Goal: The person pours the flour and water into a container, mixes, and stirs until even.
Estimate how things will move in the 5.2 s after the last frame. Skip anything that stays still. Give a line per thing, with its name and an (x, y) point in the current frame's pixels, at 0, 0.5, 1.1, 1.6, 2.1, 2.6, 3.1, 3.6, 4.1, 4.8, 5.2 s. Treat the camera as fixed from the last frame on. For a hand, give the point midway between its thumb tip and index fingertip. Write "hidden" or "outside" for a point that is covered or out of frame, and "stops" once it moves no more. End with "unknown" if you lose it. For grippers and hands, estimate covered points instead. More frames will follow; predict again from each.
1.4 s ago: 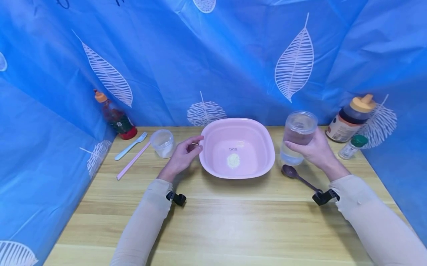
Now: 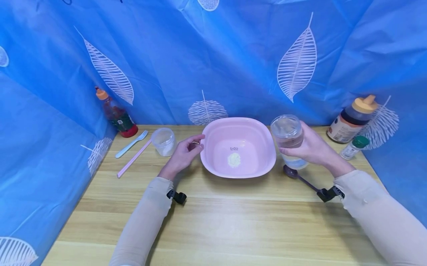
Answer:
clear drinking glass: (290, 140) (287, 141) (285, 143) (285, 144) (285, 143) (283, 144) (282, 143) (281, 142) stops
right hand: (282, 136) (281, 139) (279, 141) (279, 142) (278, 142) (275, 142) (273, 142) (273, 142) stops

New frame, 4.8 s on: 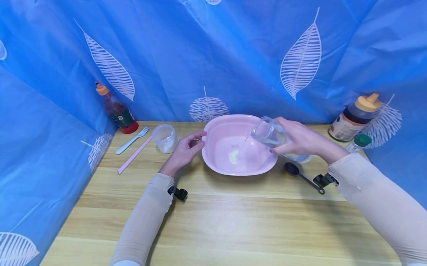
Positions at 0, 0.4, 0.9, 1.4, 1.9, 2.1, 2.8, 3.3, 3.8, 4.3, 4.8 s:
clear drinking glass: (280, 139) (282, 139) (282, 139) (281, 139) (280, 139) (280, 139) (280, 139) (283, 137) (290, 134) (303, 134) (317, 136)
right hand: (271, 138) (273, 138) (272, 138) (272, 137) (270, 138) (269, 138) (269, 139) (275, 135) (284, 129) (298, 130) (315, 129)

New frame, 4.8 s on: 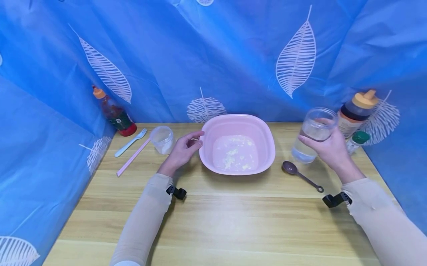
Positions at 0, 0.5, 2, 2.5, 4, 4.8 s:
clear drinking glass: (314, 134) (321, 135) (323, 125) stops
right hand: (312, 128) (321, 125) (329, 116) (327, 127) (317, 191) (321, 185)

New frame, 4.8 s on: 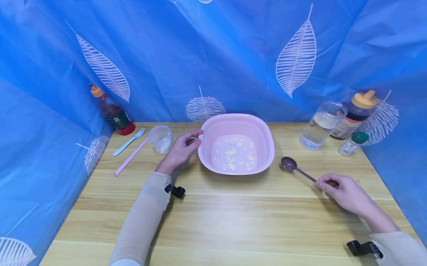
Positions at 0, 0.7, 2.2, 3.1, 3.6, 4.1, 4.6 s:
brown long-handled spoon: (305, 174) (291, 150) (255, 149) (246, 146) (245, 146) (244, 148) (240, 149)
right hand: (320, 185) (310, 157) (263, 149) (251, 145) (250, 145) stops

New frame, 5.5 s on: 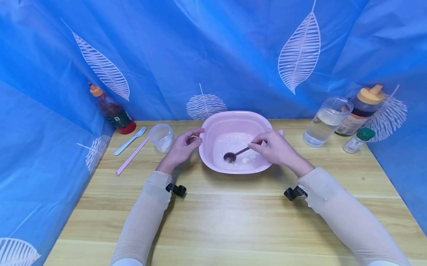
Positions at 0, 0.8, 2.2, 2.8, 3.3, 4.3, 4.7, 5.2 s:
brown long-handled spoon: (243, 151) (249, 140) (248, 146) (243, 148) (249, 141) (256, 146) (252, 144) (254, 143)
right hand: (251, 146) (258, 136) (257, 141) (251, 143) (257, 138) (266, 140) (260, 139) (264, 136)

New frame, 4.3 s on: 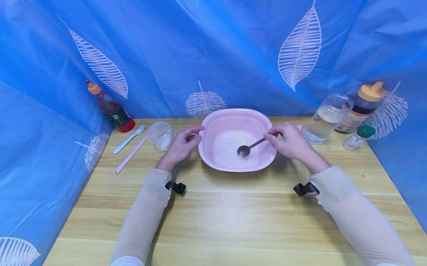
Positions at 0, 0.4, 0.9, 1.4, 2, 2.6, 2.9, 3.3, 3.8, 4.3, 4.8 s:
brown long-handled spoon: (256, 144) (252, 142) (254, 141) (258, 141) (255, 146) (244, 151) (248, 139) (250, 138) (240, 149) (252, 139) (244, 145)
right hand: (266, 138) (260, 137) (264, 134) (267, 135) (263, 140) (251, 144) (254, 137) (256, 139) (248, 147) (258, 138) (252, 144)

